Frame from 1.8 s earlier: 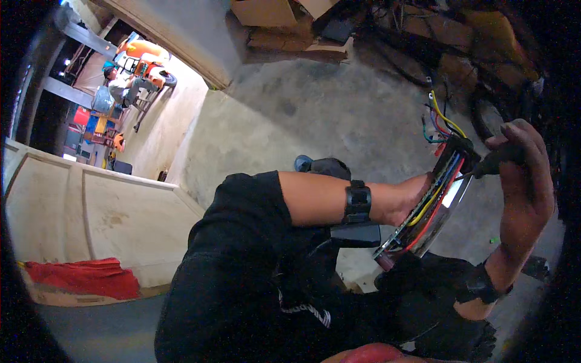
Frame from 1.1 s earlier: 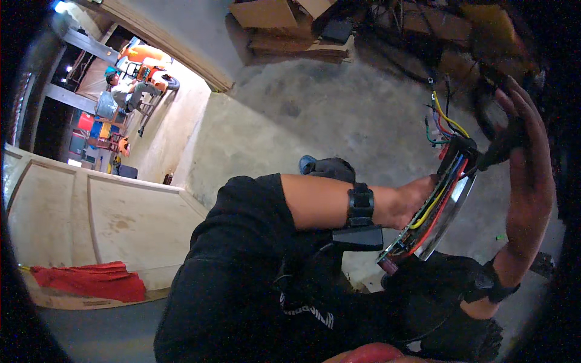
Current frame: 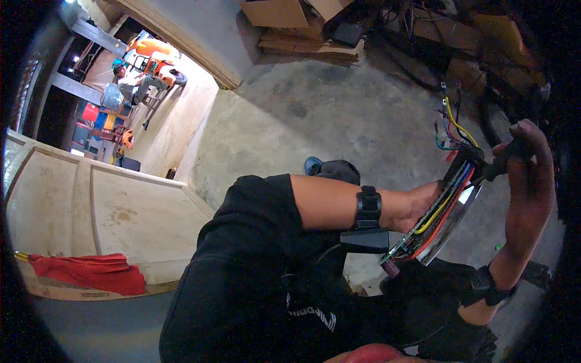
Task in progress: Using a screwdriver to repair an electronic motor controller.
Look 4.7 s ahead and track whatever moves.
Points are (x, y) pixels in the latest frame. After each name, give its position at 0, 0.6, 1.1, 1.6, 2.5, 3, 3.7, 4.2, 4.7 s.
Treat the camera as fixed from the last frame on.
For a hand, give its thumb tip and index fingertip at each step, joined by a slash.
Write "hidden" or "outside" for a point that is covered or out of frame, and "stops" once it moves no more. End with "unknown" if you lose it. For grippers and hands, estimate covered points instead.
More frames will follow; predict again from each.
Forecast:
motor controller circuit board with colored wires: (442, 212) (442, 212) (435, 217) (443, 207) (442, 217) (441, 215) (443, 211) (410, 190) (396, 174)
dark green-handled screwdriver: (499, 164) (498, 168) (496, 167) (501, 175) (502, 169) (498, 171) (492, 167) (464, 128) (512, 179)
left hand: (455, 186)/(454, 208) (457, 186)/(456, 215) (450, 198)/(449, 216) (458, 178)/(458, 209) (458, 194)/(455, 212) (459, 187)/(456, 213) (457, 182)/(457, 211) (426, 166)/(425, 198) (407, 157)/(410, 177)
right hand: (514, 160)/(520, 124) (504, 175)/(514, 132) (486, 173)/(506, 132) (522, 176)/(526, 135) (502, 172)/(517, 129) (514, 168)/(518, 124) (496, 175)/(504, 129) (451, 136)/(471, 100) (523, 166)/(534, 158)

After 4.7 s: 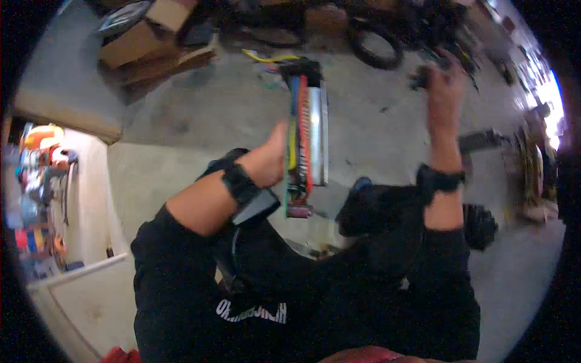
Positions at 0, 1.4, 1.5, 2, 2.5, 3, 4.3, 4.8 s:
motor controller circuit board with colored wires: (304, 136) (245, 148) (242, 149) (280, 144) (290, 144) (292, 146) (297, 145) (298, 149)
dark green-handled screwdriver: (421, 80) hidden hidden (362, 77) (339, 118) (321, 122) (384, 89) (384, 73)
left hand: (305, 114)/(319, 130) (232, 129)/(246, 142) (231, 128)/(245, 141) (272, 100)/(293, 122) (298, 109)/(315, 111) (288, 105)/(300, 115) (304, 113)/(317, 130) (306, 121)/(318, 138)
right hand: (427, 64)/(435, 52) (322, 152)/(322, 149) (314, 146)/(315, 145) (328, 72)/(326, 70) (313, 120)/(314, 105) (311, 122)/(316, 110) (368, 77)/(375, 62) (400, 64)/(431, 40)

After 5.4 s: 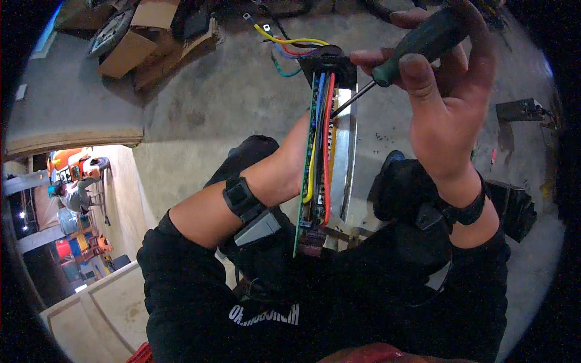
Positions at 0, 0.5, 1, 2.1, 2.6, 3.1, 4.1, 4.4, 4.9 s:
motor controller circuit board with colored wires: (325, 152) (326, 151) (330, 152) (332, 158) (331, 156) (328, 155) (335, 163) (331, 158) (330, 158)
dark green-handled screwdriver: (404, 56) (397, 65) (403, 63) (409, 81) (417, 85) (407, 78) (410, 85) (412, 85) (394, 96)
left hand: (350, 104)/(369, 122) (356, 101)/(377, 120) (355, 109)/(377, 128) (365, 113)/(390, 133) (362, 106)/(390, 127) (360, 107)/(390, 126) (361, 110)/(397, 129) (352, 99)/(393, 118) (361, 102)/(396, 124)
right hand: (410, 39)/outside (416, 65)/outside (416, 39)/outside (426, 113)/(440, 4) (426, 112)/(446, 6) (435, 118)/(455, 7) (414, 127)/(429, 2) (405, 136)/(431, 11) (391, 145)/(408, 33)

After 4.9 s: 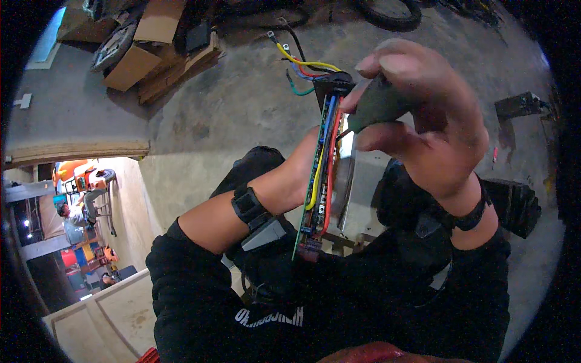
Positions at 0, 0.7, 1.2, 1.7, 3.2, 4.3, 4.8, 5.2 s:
motor controller circuit board with colored wires: (327, 167) (333, 167) (331, 167) (338, 170) (331, 174) (337, 190) (335, 187) (330, 177)
dark green-handled screwdriver: (374, 107) (383, 107) (385, 118) (390, 126) (381, 103) (390, 128) (394, 134) (373, 127)
left hand: (354, 112)/(390, 132) (355, 112)/(387, 133) (358, 116)/(389, 132) (362, 130)/(379, 132) (354, 118)/(387, 138) (369, 145)/(392, 156) (370, 138)/(393, 152) (351, 137)/(374, 154)
right hand: (376, 153)/(383, 46) (379, 150)/(400, 44) (384, 152)/(399, 79) (390, 157)/(400, 82) (373, 131)/(399, 35) (379, 156)/(395, 81) (356, 152)/(389, 80) (375, 154)/(369, 63)

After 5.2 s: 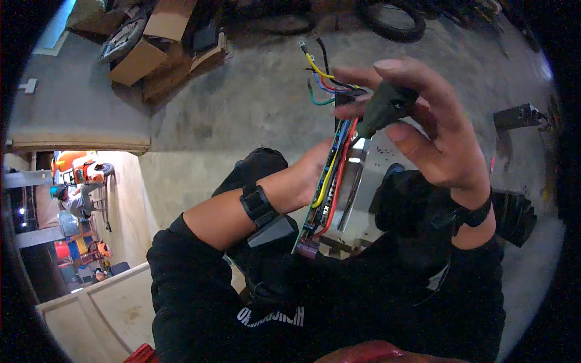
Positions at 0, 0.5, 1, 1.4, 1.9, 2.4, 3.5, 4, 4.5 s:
motor controller circuit board with colored wires: (333, 172) (332, 173) (328, 170) (336, 181) (330, 162) (287, 145) (244, 160) (288, 151) (325, 154)
dark green-handled screwdriver: (379, 111) (377, 115) (382, 110) (381, 136) (453, 108) hidden hidden (362, 100) (374, 155)
left hand: (355, 133)/(376, 152) (364, 126)/(393, 147) (360, 130)/(387, 151) (367, 124)/(395, 148) (339, 124)/(355, 141) (271, 102)/(300, 117) (224, 131)/(249, 140) (282, 105)/(304, 125) (311, 103)/(339, 117)
right hand: (381, 138)/(377, 54) (368, 138)/(374, 78) (375, 133)/(371, 67) (373, 156)/(377, 103) (453, 102)/(485, 66) (373, 134)/(378, 134) (343, 140)/(347, 140) (326, 95)/(328, 83) (346, 158)/(349, 146)

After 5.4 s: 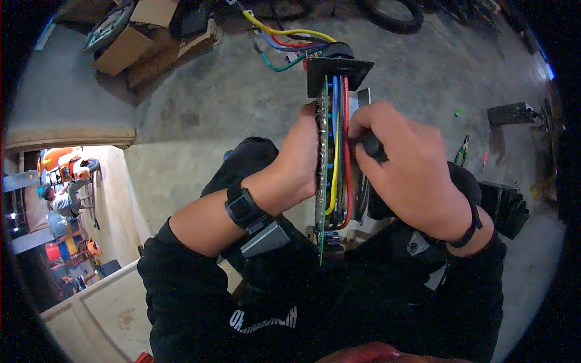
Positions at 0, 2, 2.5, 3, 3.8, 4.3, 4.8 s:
motor controller circuit board with colored wires: (339, 152) (338, 166) (334, 163) (337, 161) (324, 165) (324, 173) (322, 181)
dark green-handled screwdriver: (373, 146) (431, 79) (441, 101) (423, 127) (420, 135) (428, 146) hidden
left hand: (331, 103)/(352, 113) (360, 93)/(403, 117) (358, 109)/(390, 124) (365, 119)/(381, 123) (353, 106)/(381, 117) (353, 112)/(381, 125) (343, 115)/(372, 131)
right hand: (366, 146)/(363, 128) (457, 93)/(450, 2) (419, 177)/(454, 17) (417, 182)/(458, 74) (438, 186)/(464, 116) (431, 198)/(427, 110) (378, 181)/(402, 117)

